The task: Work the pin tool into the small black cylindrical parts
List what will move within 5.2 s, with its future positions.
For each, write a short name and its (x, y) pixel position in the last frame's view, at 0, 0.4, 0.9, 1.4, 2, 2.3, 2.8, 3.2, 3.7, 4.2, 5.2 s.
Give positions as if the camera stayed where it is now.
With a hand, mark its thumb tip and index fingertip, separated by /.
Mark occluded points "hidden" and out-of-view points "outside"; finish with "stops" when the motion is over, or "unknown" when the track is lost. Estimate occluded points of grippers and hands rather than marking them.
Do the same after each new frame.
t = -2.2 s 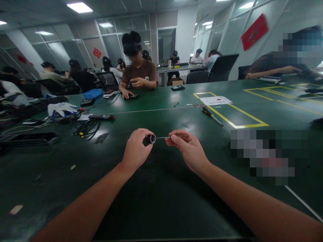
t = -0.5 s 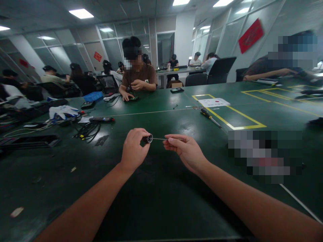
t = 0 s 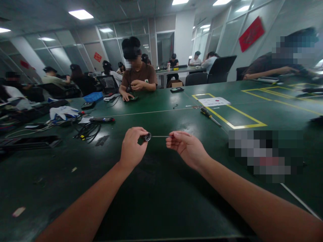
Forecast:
thin metal pin tool with brownish handle: (166, 136) (165, 138) (165, 139) (165, 144) (164, 142) (165, 141) (162, 144) (163, 141) (163, 142) stops
right hand: (173, 133)/(171, 134) (170, 135)/(168, 136) (169, 136)/(167, 136) (162, 145)/(158, 144) (164, 141)/(162, 140) (164, 141)/(162, 140) (163, 145)/(157, 143) (165, 143)/(160, 143) (164, 144)/(158, 144) stops

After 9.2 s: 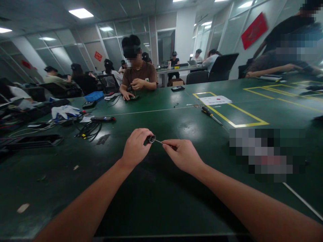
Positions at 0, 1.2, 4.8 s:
thin metal pin tool with brownish handle: (164, 143) (170, 143) (170, 141)
right hand: (165, 144)/(157, 144) (171, 143)/(167, 146) (172, 143)/(168, 141)

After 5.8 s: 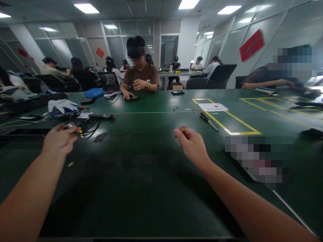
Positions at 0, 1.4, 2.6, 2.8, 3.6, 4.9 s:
small black cylindrical part with silver rim: (70, 126) (157, 142) (154, 141) stops
thin metal pin tool with brownish handle: (181, 130) (172, 141) (172, 139) (172, 139) (170, 145) (170, 142)
left hand: (76, 125)/(72, 121) (159, 146)/(161, 136) (155, 142)/(159, 136) stops
right hand: (175, 130)/(174, 136) (171, 142)/(167, 138) (176, 132)/(173, 135) (174, 136)/(171, 137) (167, 145)/(164, 145) (169, 143)/(166, 142)

